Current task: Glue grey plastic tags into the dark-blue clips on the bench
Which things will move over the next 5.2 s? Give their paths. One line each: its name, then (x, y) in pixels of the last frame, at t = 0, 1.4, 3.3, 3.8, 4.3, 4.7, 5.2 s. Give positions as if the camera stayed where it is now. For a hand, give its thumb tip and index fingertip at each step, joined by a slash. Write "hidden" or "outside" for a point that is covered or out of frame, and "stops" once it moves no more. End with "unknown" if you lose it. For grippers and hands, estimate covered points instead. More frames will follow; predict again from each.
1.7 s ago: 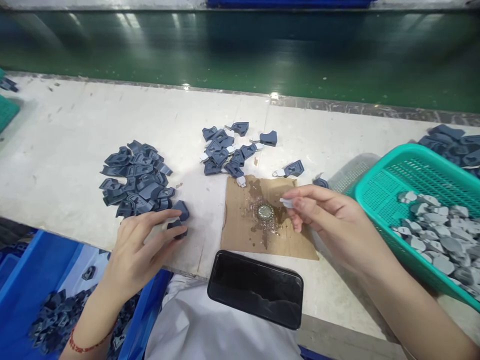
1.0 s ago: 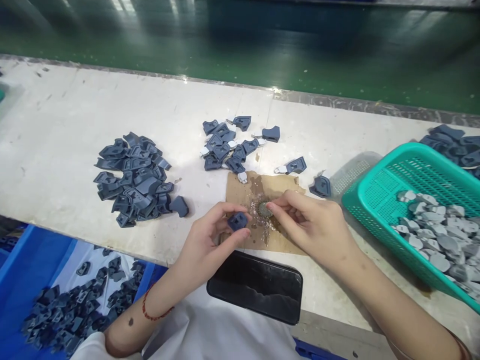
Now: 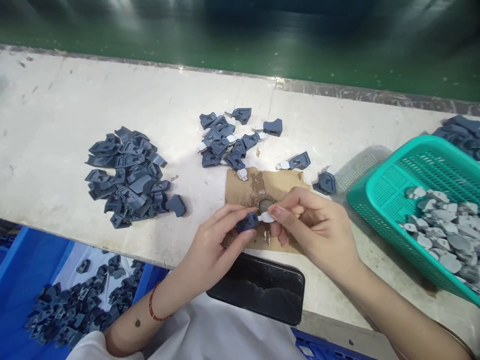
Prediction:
dark-blue plastic clip: (247, 222) (251, 234) (316, 168) stops
grey plastic tag: (265, 217) (258, 223) (323, 159) stops
dark-blue plastic clip: (175, 205) (175, 205) (175, 205) (176, 207) (208, 221) (243, 229) (246, 221)
grey plastic tag: hidden hidden hidden hidden (410, 180) (312, 198) (295, 205)
left hand: (250, 232)/(260, 214) (250, 236)/(249, 250) (216, 221)/(230, 213) (176, 214)/(184, 199) (205, 224)/(213, 209) (252, 231)/(256, 221) (252, 225)/(258, 214)
right hand: (266, 205)/(276, 222) (242, 244)/(242, 203) (430, 178)/(428, 165) (402, 195)/(399, 193) (396, 170)/(368, 166) (307, 196)/(288, 188) (293, 190)/(279, 205)

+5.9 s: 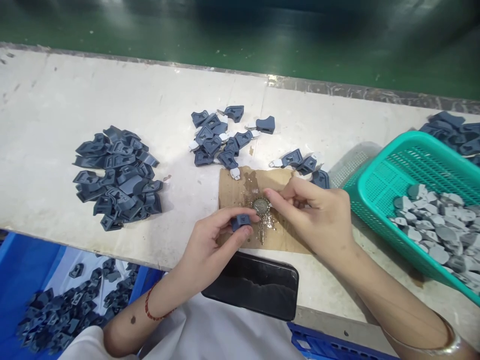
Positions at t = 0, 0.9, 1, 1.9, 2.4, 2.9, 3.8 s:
dark-blue plastic clip: (241, 222) (243, 225) (244, 226) (246, 228) (242, 226) (247, 237) (344, 175)
grey plastic tag: (269, 204) (264, 207) (271, 208) (256, 223) (255, 221) (249, 217) hidden
left hand: (250, 227)/(258, 218) (252, 228)/(261, 218) (253, 230)/(261, 220) (255, 230)/(263, 224) (254, 228)/(257, 235) (255, 227)/(252, 244) (246, 230)/(258, 228)
right hand: (267, 191)/(287, 212) (262, 195)/(281, 218) (265, 192)/(284, 217) (254, 207)/(280, 233) (255, 213)/(255, 222) (250, 232)/(239, 213) (348, 172)/(369, 146)

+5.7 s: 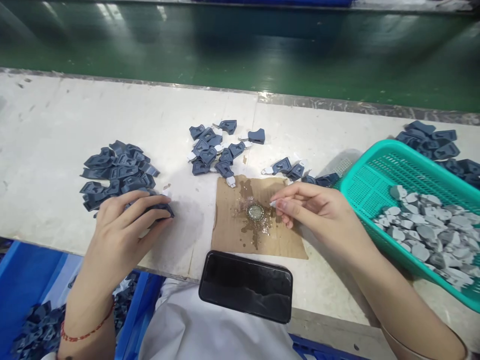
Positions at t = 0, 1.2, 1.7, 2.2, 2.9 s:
dark-blue plastic clip: hidden (219, 221) (229, 220) (233, 226) (237, 231)
grey plastic tag: (275, 203) (259, 211) (263, 207) (257, 220) (250, 226)
right hand: (273, 201)/(271, 204) (258, 201)/(270, 216) (257, 204)/(261, 206) (253, 208)/(265, 223) (251, 220)/(254, 233)

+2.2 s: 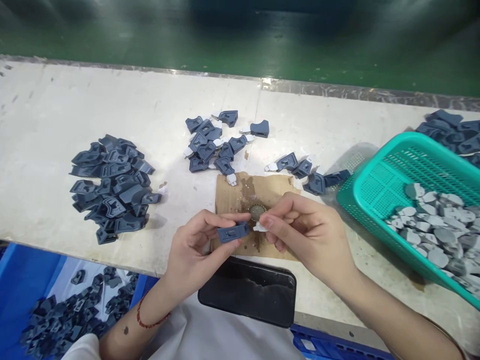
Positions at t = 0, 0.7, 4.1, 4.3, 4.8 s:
dark-blue plastic clip: (233, 233) (237, 236) (198, 188) stops
grey plastic tag: (259, 227) (252, 231) (211, 179) stops
grey plastic tag: hidden hidden (294, 210) (288, 211) (279, 206)
right hand: (256, 214)/(268, 228) (252, 225)/(256, 238) (291, 197)/(278, 206) (289, 195)/(281, 207) (280, 204)/(273, 199)

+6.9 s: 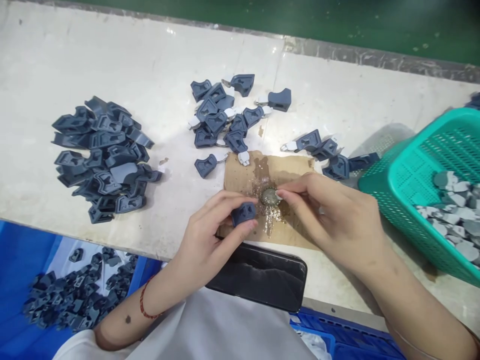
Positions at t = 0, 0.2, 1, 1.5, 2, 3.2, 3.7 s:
grey plastic tag: (278, 194) (277, 195) (273, 199) (284, 196) (271, 210) (262, 215) (260, 217)
left hand: (251, 220)/(258, 206) (254, 223)/(259, 210) (255, 222)/(259, 214) (255, 223)/(260, 214) (258, 225)/(262, 213) (261, 226)/(261, 227) (261, 228)/(261, 226)
right hand: (282, 193)/(281, 203) (282, 194)/(280, 203) (280, 196)/(278, 206) (289, 185)/(290, 196) (274, 200)/(277, 210) (262, 210)/(262, 219) (263, 213)/(257, 216)

